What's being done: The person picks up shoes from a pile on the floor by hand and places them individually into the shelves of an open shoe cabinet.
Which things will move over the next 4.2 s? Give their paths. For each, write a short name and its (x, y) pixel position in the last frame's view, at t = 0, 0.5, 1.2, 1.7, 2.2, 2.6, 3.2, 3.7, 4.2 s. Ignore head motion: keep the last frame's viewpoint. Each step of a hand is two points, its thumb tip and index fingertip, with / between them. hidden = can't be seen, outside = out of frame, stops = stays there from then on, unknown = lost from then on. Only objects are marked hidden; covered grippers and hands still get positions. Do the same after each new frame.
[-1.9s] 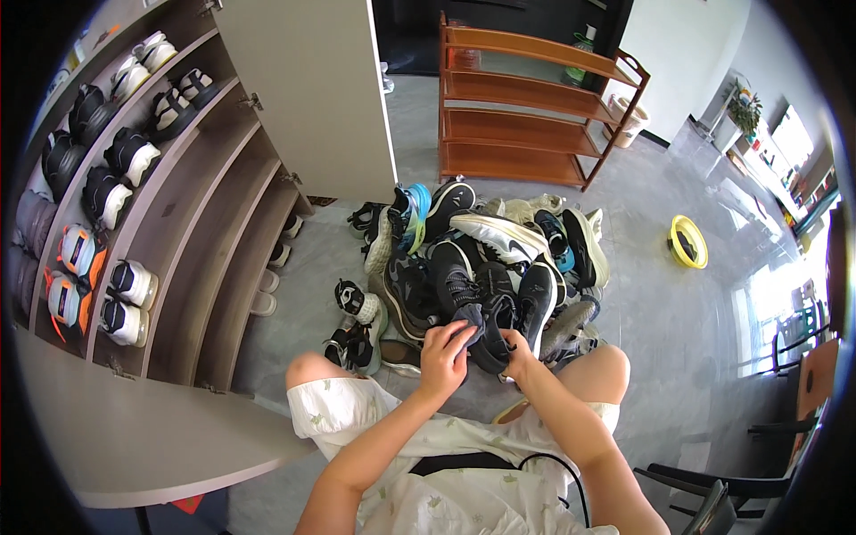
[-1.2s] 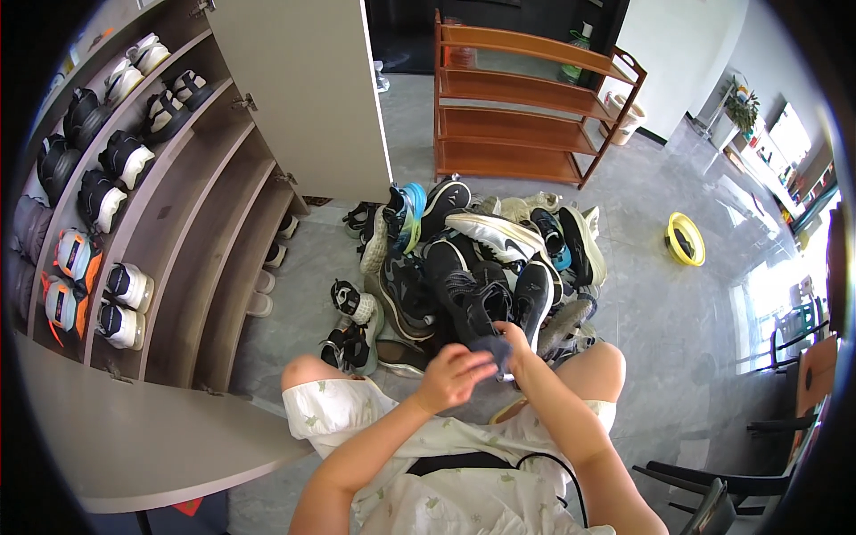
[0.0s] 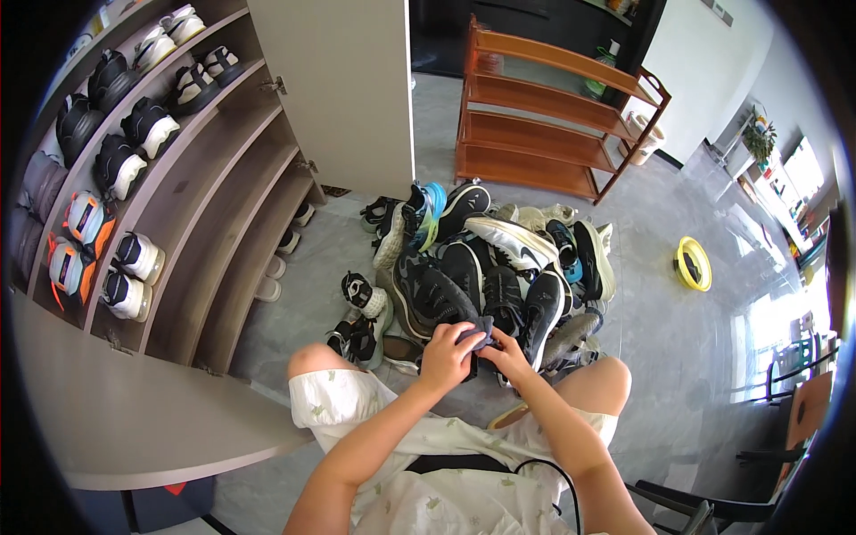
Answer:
dark blue-grey cloth: (475, 334) (468, 325) (421, 288) (430, 299) (451, 333) (443, 324) (431, 341) (412, 341) (426, 322)
black strap sneaker: (448, 308) (460, 319) (445, 339) (455, 339) (466, 321) (470, 312) (459, 299) (439, 275) (456, 259)
left hand: (463, 344)/(477, 329) (457, 335)/(471, 319) (422, 307)/(429, 288) (430, 311)/(435, 295) (451, 329)/(454, 308) (441, 323)/(446, 304) (430, 329)/(425, 314) (411, 329)/(403, 314) (428, 319)/(418, 301)
right hand: (478, 351)/(478, 322) (480, 354)/(481, 326) (490, 359)/(483, 333) (504, 339)/(488, 342) (513, 330)/(480, 337) (519, 327)/(476, 330) (493, 317)/(462, 326) (458, 312)/(454, 304) (497, 324)/(512, 310)

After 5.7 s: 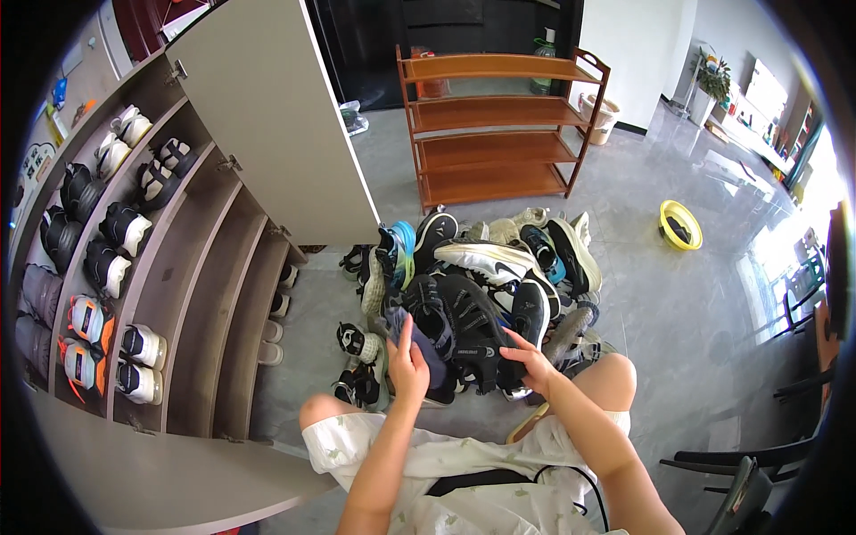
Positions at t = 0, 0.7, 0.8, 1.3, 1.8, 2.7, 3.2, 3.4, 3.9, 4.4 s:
dark blue-grey cloth: (417, 341) (427, 291) (439, 297) (474, 339) (451, 320) (481, 342) (458, 327) (449, 318) (445, 325) (479, 347)
black strap sneaker: (475, 329) (465, 339) (464, 342) (455, 336) (454, 341) (448, 338) (457, 341) (454, 342) (455, 333) (462, 337)
left hand: (415, 345)/(407, 318) (420, 309)/(422, 283) (429, 319)/(435, 295) (454, 352)/(471, 331) (435, 337)/(447, 315) (465, 357)/(483, 343) (443, 343)/(453, 323) (438, 337)/(449, 316) (439, 337)/(443, 316) (464, 365)/(479, 347)
right hand: (501, 346)/(493, 327) (489, 356)/(481, 341) (486, 360)/(479, 344) (486, 359)/(480, 346) (495, 352)/(485, 340) (501, 350)/(488, 344) (506, 341)/(491, 346) (504, 343)/(486, 349) (503, 338)/(483, 342) (497, 367)/(498, 342)

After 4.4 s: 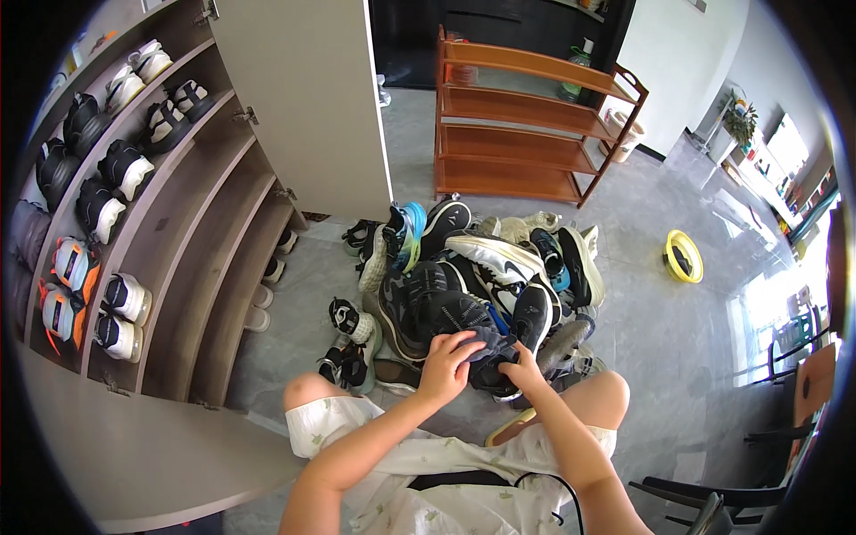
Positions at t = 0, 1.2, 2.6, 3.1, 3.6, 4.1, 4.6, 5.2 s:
dark blue-grey cloth: (481, 345) (445, 304) (431, 293) (483, 345) (468, 324) (471, 324) (476, 337) (438, 299)
left hand: (464, 361)/(482, 345) (438, 326)/(450, 304) (426, 311)/(431, 291) (477, 366)/(487, 347) (456, 341)/(464, 323) (453, 343)/(465, 324) (462, 353)/(474, 336) (429, 323)/(437, 303)
right hand: (493, 367)/(497, 342) (499, 360)/(498, 351) (496, 356)/(485, 356) (500, 355)/(489, 357) (497, 352)/(490, 349) stops

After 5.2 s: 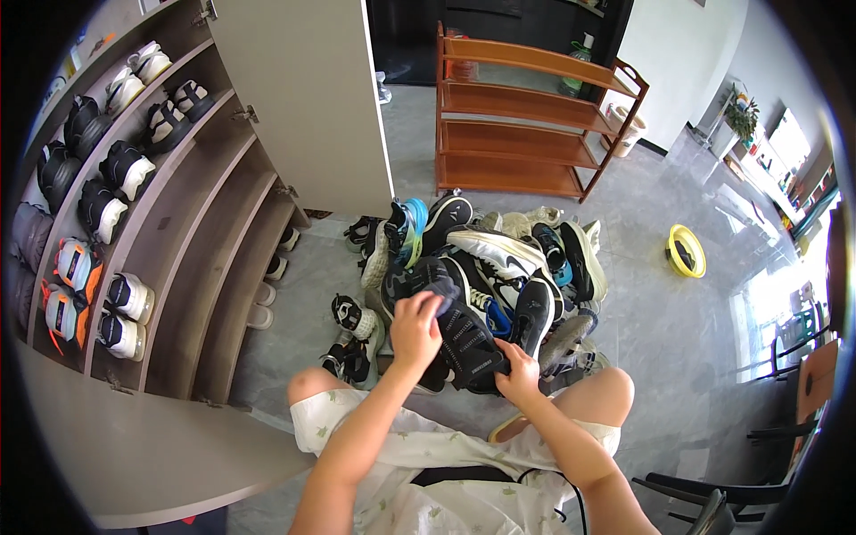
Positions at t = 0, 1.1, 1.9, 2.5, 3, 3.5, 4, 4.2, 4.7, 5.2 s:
dark blue-grey cloth: (440, 294) (466, 309) (483, 332) (439, 292) (471, 317) (484, 348) (478, 358) (486, 344) (495, 355) (479, 361)
black strap sneaker: (468, 344) (477, 347) (483, 344) (479, 339) (491, 338) (489, 320) (489, 306) (489, 312) (488, 329) (480, 337)
left hand: (431, 318)/(439, 298) (452, 329)/(463, 311) (467, 348)/(482, 335) (431, 318)/(438, 300) (457, 338)/(467, 320) (482, 364)/(487, 349) (479, 361)/(482, 347) (479, 363)/(487, 346) (486, 377)/(504, 364) (469, 381)/(488, 367)
right hand: (498, 370)/(497, 340) (503, 369)/(501, 338) (509, 362)/(509, 335) (503, 356)/(502, 342) (505, 351)/(496, 348) (508, 336)/(499, 341) (528, 317)/(504, 313) (516, 316)/(500, 308) (516, 322)/(496, 333) (508, 327)/(484, 336)

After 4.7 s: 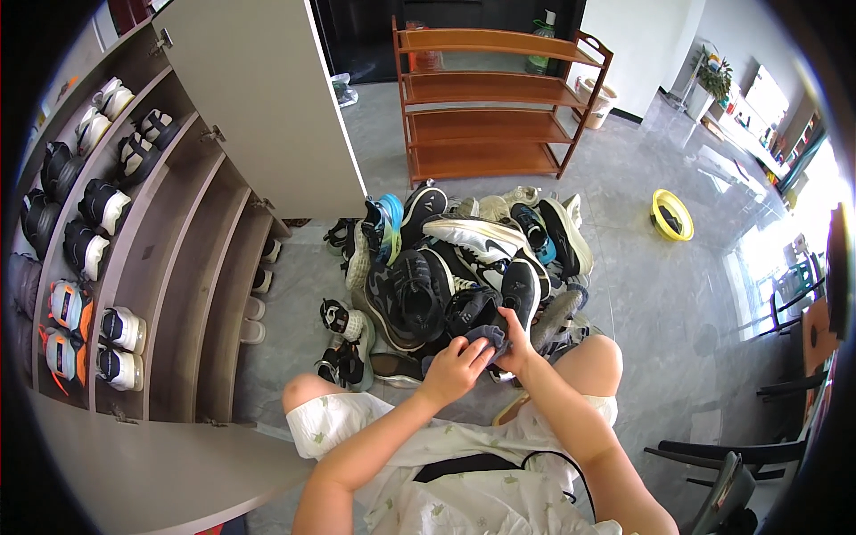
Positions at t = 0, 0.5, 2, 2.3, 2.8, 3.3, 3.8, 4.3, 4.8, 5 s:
dark blue-grey cloth: (481, 341) (467, 348) (414, 295) (451, 320) (474, 335) (435, 302) (423, 297) (429, 301) (405, 284) (439, 308)
black strap sneaker: (473, 316) (466, 325) (452, 341) (453, 344) (449, 325) (455, 342) (456, 340) (456, 344) (449, 341) (457, 342)
left hand: (476, 364)/(492, 349) (459, 370)/(476, 354) (422, 322)/(427, 300) (439, 336)/(452, 322) (464, 352)/(480, 338) (429, 323)/(434, 306) (419, 318)/(421, 298) (423, 321)/(428, 306) (402, 308)/(406, 291) (432, 327)/(441, 312)
right hand: (500, 305)/(481, 319) (493, 311)/(471, 323) (483, 356)/(470, 326) (469, 353)/(471, 326) (470, 367)/(470, 335) (472, 368)/(471, 327) (476, 369)/(473, 329) (473, 370)/(470, 333) (478, 369)/(471, 336) (478, 364)/(472, 333)

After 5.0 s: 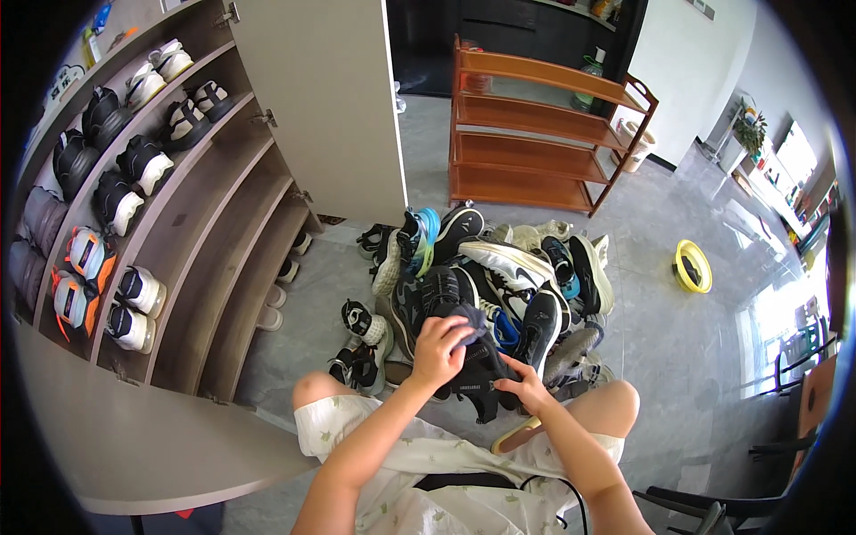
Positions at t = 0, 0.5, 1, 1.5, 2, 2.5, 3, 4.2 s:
dark blue-grey cloth: (468, 325) (472, 328) (476, 334) (463, 350) (460, 334) (477, 362) (484, 375) (487, 350)
black strap sneaker: (476, 361) (485, 352) (494, 344) (503, 336) (493, 338) (498, 328) (504, 315) (485, 330)
left hand: (458, 343)/(469, 329) (458, 346)/(469, 332) (463, 352)/(473, 337) (462, 345)/(464, 328) (455, 340)/(456, 325) (476, 364)/(479, 351) (485, 379)/(486, 365) (478, 369)/(489, 355)
right hand: (494, 385)/(492, 354) (512, 367)/(501, 347) (526, 352)/(501, 350) (532, 342)/(509, 338) (528, 344)/(496, 345) (528, 338)/(500, 336) (524, 322)/(502, 318) (505, 350)/(502, 333)

